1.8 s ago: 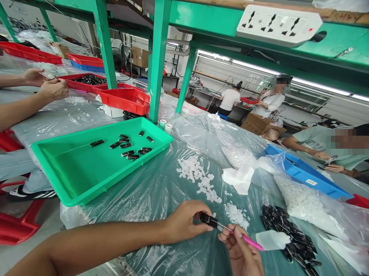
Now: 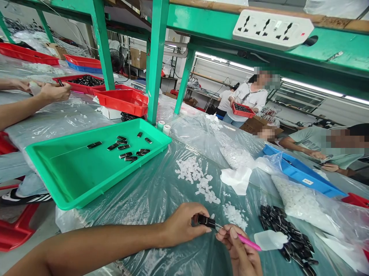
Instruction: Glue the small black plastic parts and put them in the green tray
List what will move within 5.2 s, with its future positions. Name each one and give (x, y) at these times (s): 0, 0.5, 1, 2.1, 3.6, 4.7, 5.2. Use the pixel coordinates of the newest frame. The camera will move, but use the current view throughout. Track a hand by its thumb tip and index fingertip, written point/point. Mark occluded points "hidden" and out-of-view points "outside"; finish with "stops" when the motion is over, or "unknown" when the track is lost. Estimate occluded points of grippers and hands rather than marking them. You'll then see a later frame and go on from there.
small black plastic shell: (206, 221) (208, 222) (211, 219) (212, 219) (207, 227) (209, 236) (210, 239)
pink-handled needle tool: (244, 240) (249, 244) (250, 241) (248, 239) (260, 259) outside (253, 270)
left hand: (212, 231)/(210, 223) (214, 231)/(216, 223) (214, 226)/(218, 214) (216, 228)/(219, 214) (210, 234)/(209, 227) (209, 239)/(213, 238) (205, 239)/(214, 241)
right hand: (232, 229)/(225, 227) (233, 231)/(228, 229) (239, 230)/(232, 227) (239, 229)/(233, 226) (244, 244)/(237, 246) (240, 258)/(232, 261) (230, 254)/(225, 256)

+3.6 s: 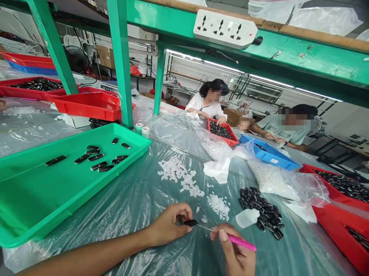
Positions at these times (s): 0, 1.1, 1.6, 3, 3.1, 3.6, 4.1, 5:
small black plastic shell: (190, 223) (193, 231) (194, 234) (195, 239) (195, 239) (195, 239) (196, 239) (189, 204)
pink-handled needle tool: (235, 240) (235, 258) (229, 252) (226, 245) (228, 245) (225, 247) (227, 252) (237, 234)
left hand: (193, 229)/(193, 223) (193, 234)/(197, 232) (189, 235)/(198, 235) (190, 241)/(198, 239) (190, 241)/(198, 239) (192, 243)/(199, 240) (194, 243)/(199, 239) (195, 211)/(196, 205)
right hand: (221, 230)/(216, 234) (217, 245)/(210, 250) (210, 243)/(205, 247) (212, 241)/(211, 251) (213, 240)/(212, 251) (213, 242)/(209, 251) (214, 243)/(209, 251) (231, 228)/(221, 215)

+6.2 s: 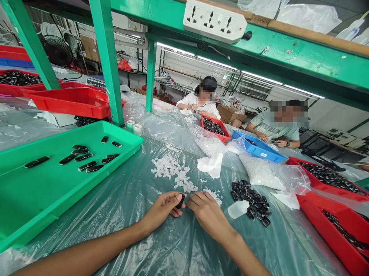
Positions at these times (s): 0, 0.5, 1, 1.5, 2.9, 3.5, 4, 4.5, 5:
small black plastic shell: (180, 201) (181, 204) (184, 211) (185, 209) (184, 207) (186, 212) (186, 211) stops
small white plastic cap: hidden (197, 202) (190, 206) (189, 204) (189, 204) (192, 209) (190, 208) (190, 207) hidden
left hand: (182, 194)/(188, 197) (184, 199)/(189, 201) (189, 214)/(191, 220) (188, 212)/(192, 217) (188, 211)/(190, 216) (191, 215)/(194, 222) (189, 214)/(194, 221) (189, 214)/(193, 223) (189, 211)/(193, 218)
right hand: (195, 208)/(186, 210) (198, 204)/(197, 203) (192, 209)/(192, 206) (194, 210)/(192, 205) (200, 219)/(193, 221) (202, 212)/(195, 204) (196, 217)/(190, 207) (195, 213)/(190, 205) (193, 214)/(188, 201)

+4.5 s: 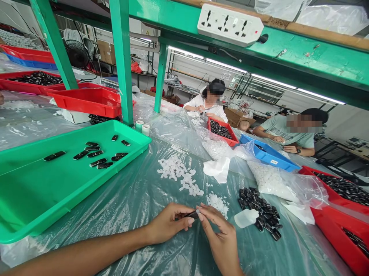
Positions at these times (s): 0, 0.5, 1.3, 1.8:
left hand: (196, 218)/(199, 228) (196, 215)/(200, 222) (189, 199)/(199, 219) (194, 216)/(200, 224)
right hand: (201, 218)/(197, 209) (200, 218)/(195, 205) (202, 214)/(198, 199) (199, 217)/(194, 206)

